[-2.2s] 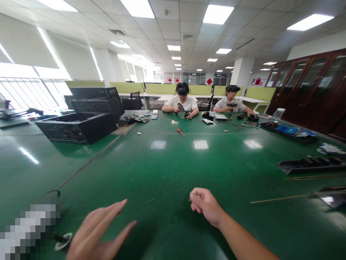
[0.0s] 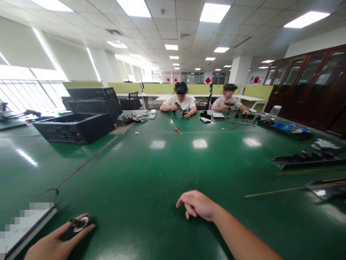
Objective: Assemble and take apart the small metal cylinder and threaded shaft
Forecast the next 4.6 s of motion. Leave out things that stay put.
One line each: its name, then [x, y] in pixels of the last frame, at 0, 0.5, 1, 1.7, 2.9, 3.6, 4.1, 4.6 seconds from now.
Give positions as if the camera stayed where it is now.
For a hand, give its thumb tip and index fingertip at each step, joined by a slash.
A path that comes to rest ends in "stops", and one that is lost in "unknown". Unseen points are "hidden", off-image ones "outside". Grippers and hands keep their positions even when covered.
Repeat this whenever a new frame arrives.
small dark coil spring: hidden [181, 189] [184, 190] [187, 192] stops
right hand: [180, 196]/[177, 208] [186, 201]/[184, 183] [185, 201]/[183, 191] [184, 197]/[182, 192] [185, 195]/[183, 194] stops

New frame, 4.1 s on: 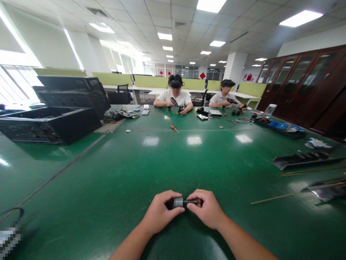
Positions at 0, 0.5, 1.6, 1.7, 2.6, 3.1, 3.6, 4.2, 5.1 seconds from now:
metal cylinder with shaft: [178, 202] [178, 202] [177, 201] [177, 200] [177, 200] [176, 198] [175, 197] [173, 192] hidden
small dark coil spring: [192, 201] [192, 201] [192, 200] [192, 200] [194, 199] [195, 198] [195, 198] [199, 194] [189, 215]
left hand: [183, 209]/[183, 198] [182, 209]/[182, 198] [182, 208]/[181, 197] [181, 208]/[181, 197] [181, 205]/[180, 195] [180, 204]/[179, 194] [178, 202]/[178, 193] [176, 198]/[175, 189] unknown
right hand: [189, 205]/[187, 204] [190, 205]/[188, 204] [189, 204]/[189, 203] [189, 204]/[189, 203] [191, 203]/[192, 201] [192, 202]/[193, 201] [192, 202]/[194, 200] [195, 198]/[197, 197] [190, 197]/[191, 198]

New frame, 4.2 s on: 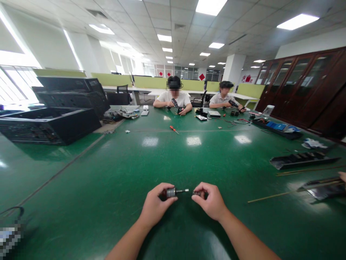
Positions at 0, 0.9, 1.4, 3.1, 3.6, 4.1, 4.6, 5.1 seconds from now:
metal cylinder with shaft: [171, 192] hidden hidden hidden hidden [109, 212] [175, 199] [174, 199]
small dark coil spring: [197, 194] [187, 214] [180, 230] hidden hidden hidden [185, 197] [184, 197]
right hand: [193, 197]/[195, 196] [188, 197]/[189, 198] [180, 241]/[176, 234] [186, 220]/[179, 212] [186, 221]/[179, 213] [184, 216]/[178, 198] [186, 208]/[184, 191] [185, 209]/[183, 196]

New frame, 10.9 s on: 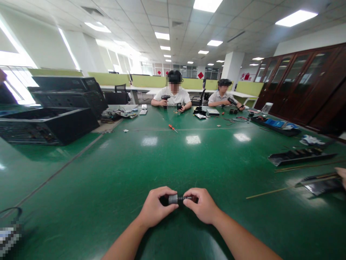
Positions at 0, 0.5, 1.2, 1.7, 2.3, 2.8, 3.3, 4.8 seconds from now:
metal cylinder with shaft: [173, 199] [173, 199] [172, 198] [172, 198] [159, 184] [121, 209] [41, 259] [41, 259]
small dark coil spring: [189, 197] [189, 197] [190, 196] [192, 195] [195, 183] [190, 195] [183, 210] hidden
left hand: [177, 205]/[177, 196] [178, 205]/[178, 196] [177, 204]/[177, 195] [176, 203]/[176, 194] [166, 186]/[162, 179] unknown
right hand: [185, 202]/[183, 202] [185, 201]/[184, 202] [187, 200]/[185, 200] [189, 198]/[187, 198] [197, 184]/[194, 187] [192, 187]/[191, 193] [183, 218]/[178, 213] [182, 213]/[177, 210]

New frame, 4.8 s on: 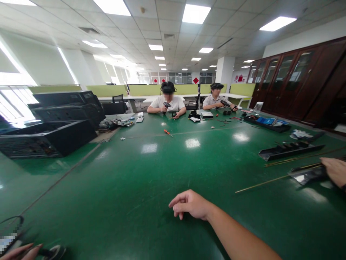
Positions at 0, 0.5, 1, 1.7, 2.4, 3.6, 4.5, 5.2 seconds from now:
metal cylinder with shaft: [55, 252] hidden hidden [167, 197] stops
right hand: [172, 210]/[169, 209] [172, 212]/[169, 210] [173, 211]/[170, 198] [177, 205]/[174, 194] [176, 204]/[174, 200] [175, 201]/[174, 200] stops

